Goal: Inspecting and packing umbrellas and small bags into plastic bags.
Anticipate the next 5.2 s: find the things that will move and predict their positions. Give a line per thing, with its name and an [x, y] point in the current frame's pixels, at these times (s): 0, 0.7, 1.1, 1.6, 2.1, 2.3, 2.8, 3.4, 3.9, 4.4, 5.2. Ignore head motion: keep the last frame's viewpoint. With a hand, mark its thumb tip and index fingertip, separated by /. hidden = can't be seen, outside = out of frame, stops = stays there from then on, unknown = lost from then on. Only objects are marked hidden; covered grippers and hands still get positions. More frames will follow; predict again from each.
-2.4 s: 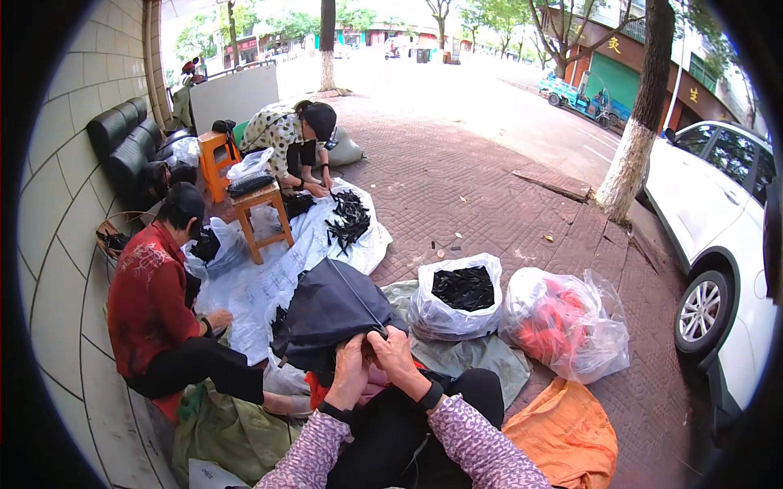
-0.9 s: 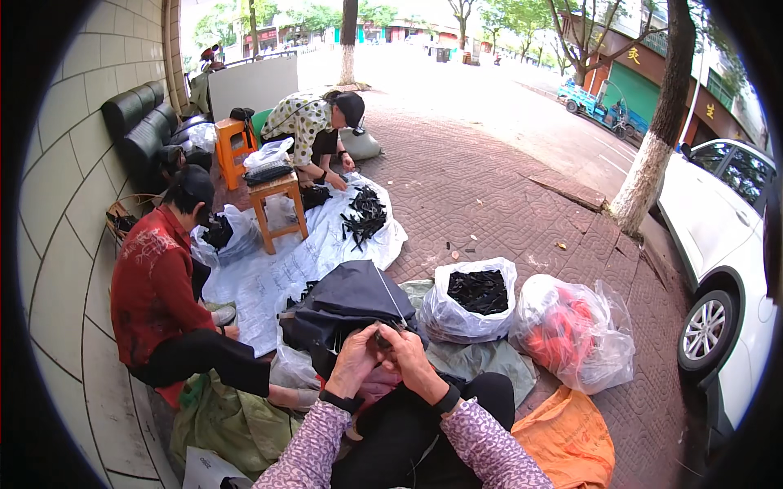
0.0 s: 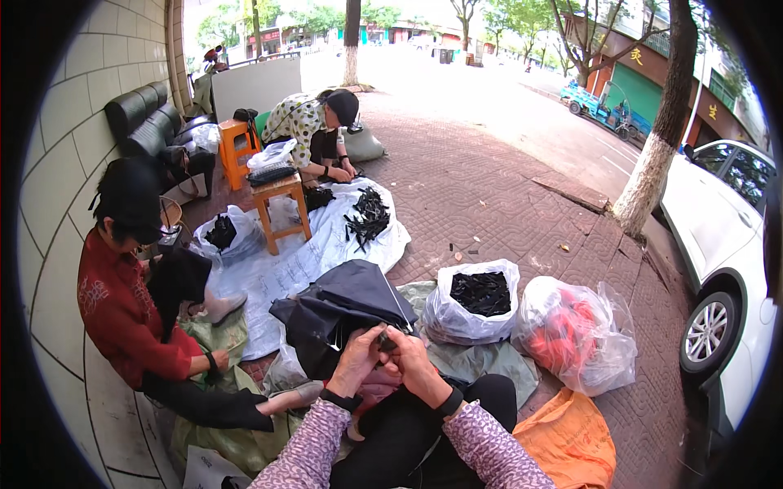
navy folding umbrella: [345, 308] [344, 316] [339, 319] [341, 311] [344, 308] [341, 304] [344, 303] [333, 298] [356, 314] [374, 270] [403, 219]
left hand: [377, 325]/[386, 331] [373, 335]/[379, 343] [375, 334]/[382, 343] [372, 315]/[387, 317] [378, 307]/[392, 317] [376, 300]/[389, 304] [361, 324]/[386, 329] [360, 333]/[376, 334] [373, 334]/[369, 346] [396, 293]/[396, 301] [406, 241]/[413, 256]
right hand: [391, 328]/[383, 346] [383, 336]/[376, 351] [387, 338]/[378, 355] [394, 328]/[385, 343] [395, 331]/[387, 342] [396, 335]/[388, 348] [384, 346]/[379, 353] [369, 361]/[371, 359] [362, 368]/[376, 367] [383, 328]/[391, 336] [407, 335]/[398, 335]

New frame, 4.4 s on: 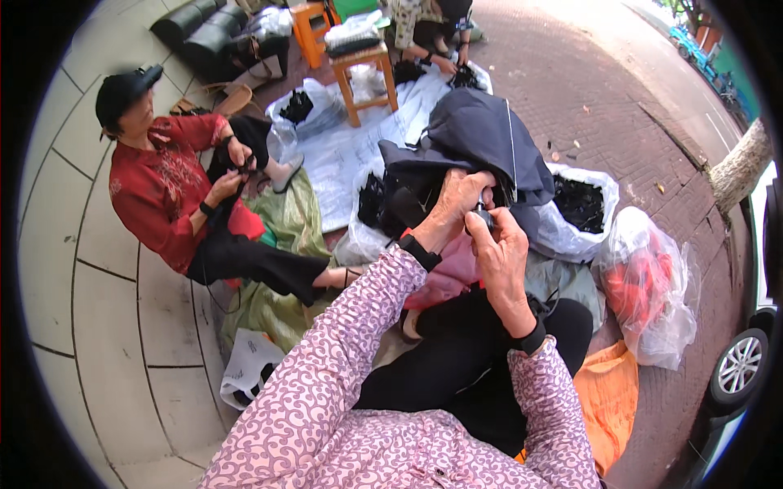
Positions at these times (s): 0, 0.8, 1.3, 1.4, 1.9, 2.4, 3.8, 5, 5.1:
navy folding umbrella: [471, 144] [515, 89] [500, 86] [499, 87] [484, 90] [474, 82] [429, 71] hidden hidden
left hand: [493, 178]/[492, 187] [515, 117]/[520, 138] [546, 135]/[545, 155] [543, 135]/[540, 152] [518, 126]/[520, 138] [506, 108]/[507, 118] [467, 244]/[466, 247] [492, 299]/[484, 295] [494, 293]/[485, 289]
right hand: [472, 217]/[479, 228] [501, 233]/[490, 230] [512, 239]/[495, 234] [514, 236]/[496, 230] [507, 218]/[492, 207] [513, 224]/[490, 209] [494, 252]/[481, 256] [626, 64]/[565, 56] [648, 67]/[581, 52]

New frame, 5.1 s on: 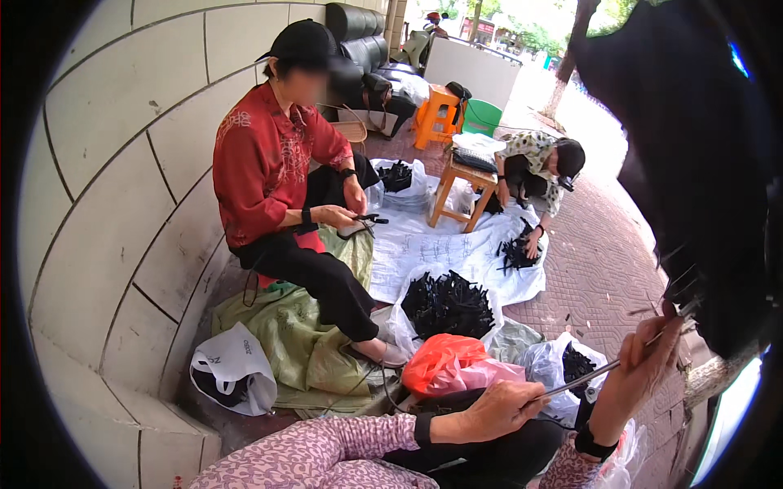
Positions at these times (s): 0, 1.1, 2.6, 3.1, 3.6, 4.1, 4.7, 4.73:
navy folding umbrella: [697, 183] [693, 240] [728, 255] [705, 270] [704, 262] [731, 248] [734, 288] [731, 289]
left hand: [545, 401]/[536, 398] [547, 421]/[535, 431] [613, 398]/[598, 403] [593, 404]/[592, 395] [548, 423]/[559, 389] [500, 452]/[503, 446] outside outside
right hand: [675, 316]/[656, 300] [661, 301]/[643, 301] [704, 280]/[696, 281] [702, 270]/[693, 269] [698, 272]/[687, 272] [711, 274]/[705, 275] [720, 290]/[717, 290] [720, 289]/[716, 289]

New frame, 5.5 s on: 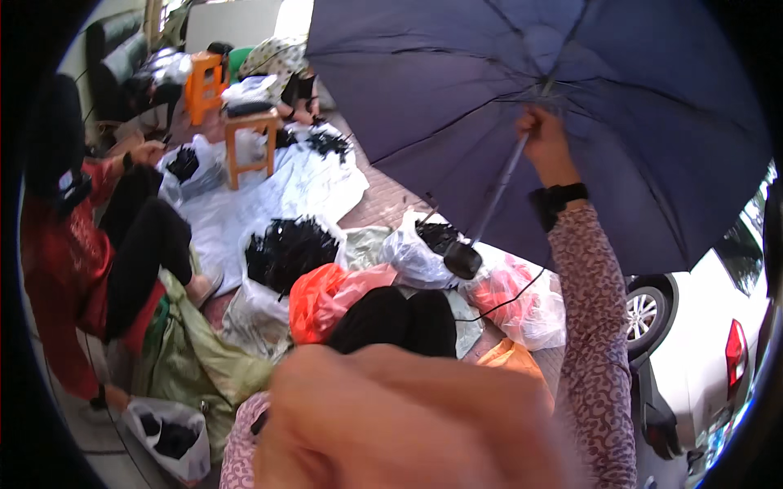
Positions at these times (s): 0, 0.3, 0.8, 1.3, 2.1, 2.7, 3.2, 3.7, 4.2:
navy folding umbrella: [541, 100] [527, 87] [524, 77] [505, 87] [499, 94] [453, 112] [448, 163] [446, 160] [433, 169]
left hand: outside [381, 343]/[386, 343] [358, 341]/[368, 344] [416, 271]/[415, 231] [419, 260]/[432, 264] [429, 258]/[448, 266] [427, 269]/[439, 275] [414, 292]/[431, 293] [396, 289]/[413, 294]
right hand: [529, 104]/[520, 106] [509, 105]/[506, 107] [504, 102]/[503, 106] [486, 118]/[486, 124] [465, 133]/[465, 129] [492, 141]/[479, 146] [466, 172]/[460, 180] [445, 166]/[436, 174] [440, 173]/[433, 189]

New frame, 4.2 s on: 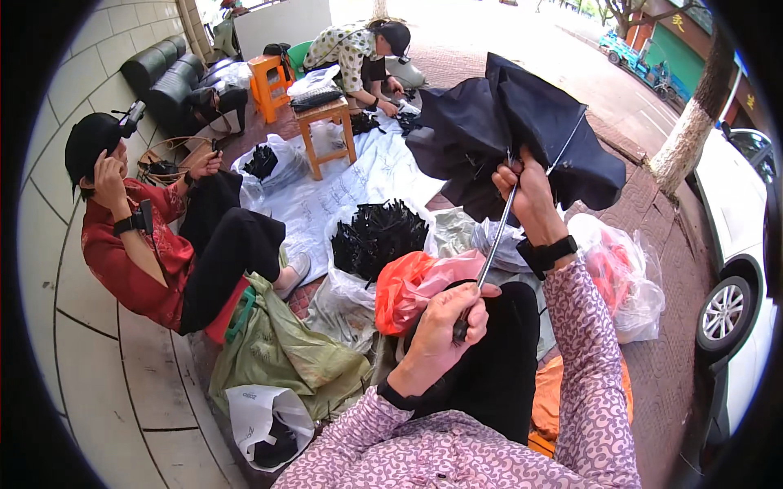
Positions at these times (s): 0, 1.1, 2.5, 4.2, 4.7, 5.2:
navy folding umbrella: [514, 144] [482, 180] [494, 191] [431, 280] [433, 280] [550, 225]
left hand: [473, 288]/[492, 293] [452, 277]/[461, 284] [454, 286]/[459, 285] [383, 295]/[372, 267] [388, 291]/[387, 275] [489, 220]/[493, 191]
right hand: [525, 145]/[518, 165] [484, 197]/[479, 222] [491, 222]/[488, 241] [457, 304]/[446, 287] [429, 324]/[444, 277] [525, 242]/[533, 216]

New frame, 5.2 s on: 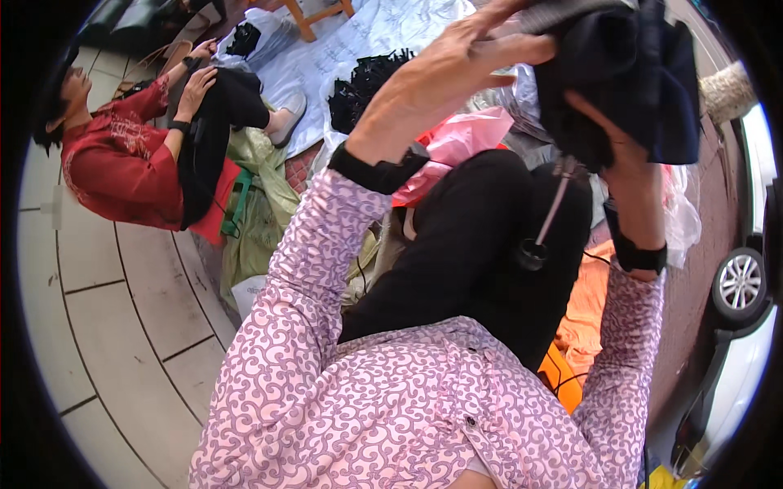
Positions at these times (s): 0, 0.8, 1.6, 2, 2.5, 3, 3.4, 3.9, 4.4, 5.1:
navy folding umbrella: [612, 86] [553, 33] [560, 84] [521, 109] [656, 47] [515, 102] [516, 111] [587, 119] [499, 141] [490, 151]
red plastic bag with pink lining: [455, 147] [455, 147] [455, 147] [455, 147] [455, 147] [409, 147] [390, 145] [401, 154] [387, 158] [387, 163]
left hand: [514, 54]/[519, 16] [459, 199]/[475, 190] [445, 221]/[456, 252] [430, 203]/[451, 230] [394, 194]/[360, 170] [376, 134]/[384, 130] [361, 119]/[373, 112] [372, 130]/[375, 122] [381, 137]/[382, 125] [393, 150]/[390, 129]
right hand: [570, 102]/[582, 67] [537, 57]/[550, 30] [541, 91]/[554, 81] [503, 115]/[519, 102] [621, 67]/[620, 28] [546, 112]/[528, 92] [542, 124]/[522, 110] [625, 139]/[603, 120] [523, 141]/[512, 137] [515, 155]/[503, 147]

